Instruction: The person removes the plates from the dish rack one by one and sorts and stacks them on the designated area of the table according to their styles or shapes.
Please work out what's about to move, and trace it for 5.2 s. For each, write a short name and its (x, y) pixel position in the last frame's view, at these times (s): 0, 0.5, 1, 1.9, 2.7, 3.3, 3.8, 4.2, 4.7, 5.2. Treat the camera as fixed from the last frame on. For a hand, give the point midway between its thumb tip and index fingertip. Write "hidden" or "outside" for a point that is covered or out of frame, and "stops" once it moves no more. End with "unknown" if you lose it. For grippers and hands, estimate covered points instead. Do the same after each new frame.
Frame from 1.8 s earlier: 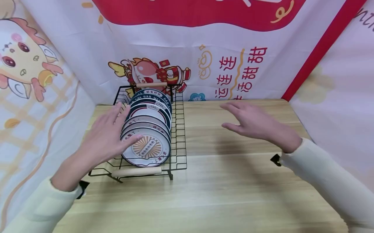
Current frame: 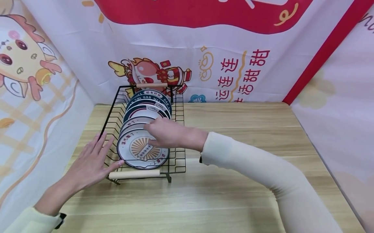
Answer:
white plate with orange sunburst: (143, 148) (143, 149) (143, 148) (172, 113) (231, 105) (246, 111) (247, 118) (244, 121) (240, 123) (237, 123)
right hand: (144, 137) (142, 140) (145, 138) (185, 102) (245, 97) (259, 109) (259, 119) (257, 122) (253, 124) (249, 125)

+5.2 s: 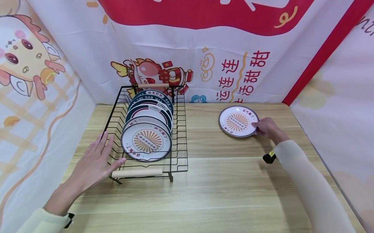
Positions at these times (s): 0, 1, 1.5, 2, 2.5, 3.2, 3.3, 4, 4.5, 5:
right hand: (249, 125) (246, 127) (247, 128) (245, 112) (218, 96) (166, 113) (159, 116) (145, 130) (148, 128) (148, 126)

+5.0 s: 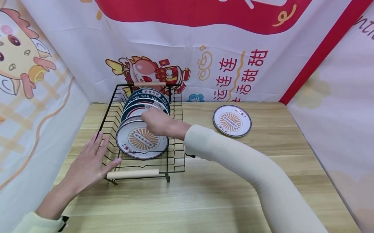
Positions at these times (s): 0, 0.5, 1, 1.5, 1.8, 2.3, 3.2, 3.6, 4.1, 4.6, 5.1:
white plate with orange sunburst: (142, 139) (144, 129) (155, 115) (187, 99) (206, 94) (234, 98) (247, 117) (245, 119) (242, 121) (239, 121) (235, 121)
right hand: (144, 126) (147, 116) (165, 106) (199, 92) (217, 89) (244, 94) (258, 116) (256, 119) (253, 122) (251, 125) (247, 127)

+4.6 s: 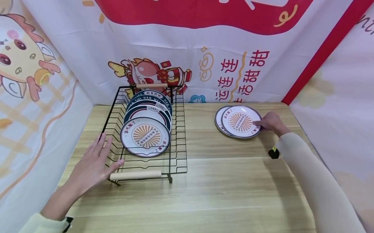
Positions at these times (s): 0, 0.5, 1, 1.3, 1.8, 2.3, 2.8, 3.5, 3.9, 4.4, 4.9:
white plate with orange sunburst: (241, 122) (237, 122) (234, 120) stops
right hand: (254, 126) (249, 128) (247, 127) (247, 126) (247, 115) (217, 95) (175, 99) (145, 119) (142, 126) (146, 123) (148, 121)

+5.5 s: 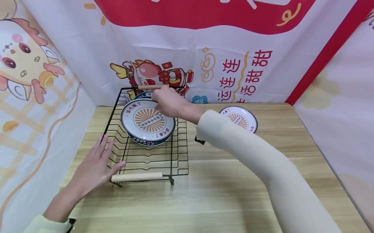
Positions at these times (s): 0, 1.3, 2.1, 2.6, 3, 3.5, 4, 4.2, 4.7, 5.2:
white plate with orange sunburst: (148, 120) (227, 101) (256, 116) (254, 122) (251, 124) (246, 124) (239, 122) (237, 122) (236, 122) (234, 124)
right hand: (151, 109) (239, 96) (267, 115) (264, 124) (261, 126) (258, 129) (251, 129) (249, 129) (250, 128) (250, 109)

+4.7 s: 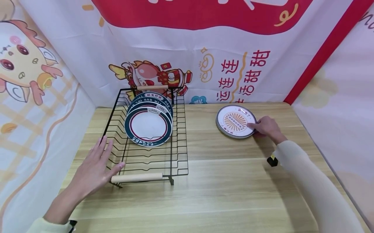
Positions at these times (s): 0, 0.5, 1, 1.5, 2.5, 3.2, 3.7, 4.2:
white plate with teal rim: (148, 126) (148, 126) (148, 126) (148, 126) (148, 126) (148, 126) (148, 125) (147, 113)
right hand: (249, 128) (249, 109) (209, 91) (167, 90) (143, 114) (145, 113) (146, 114) (147, 103)

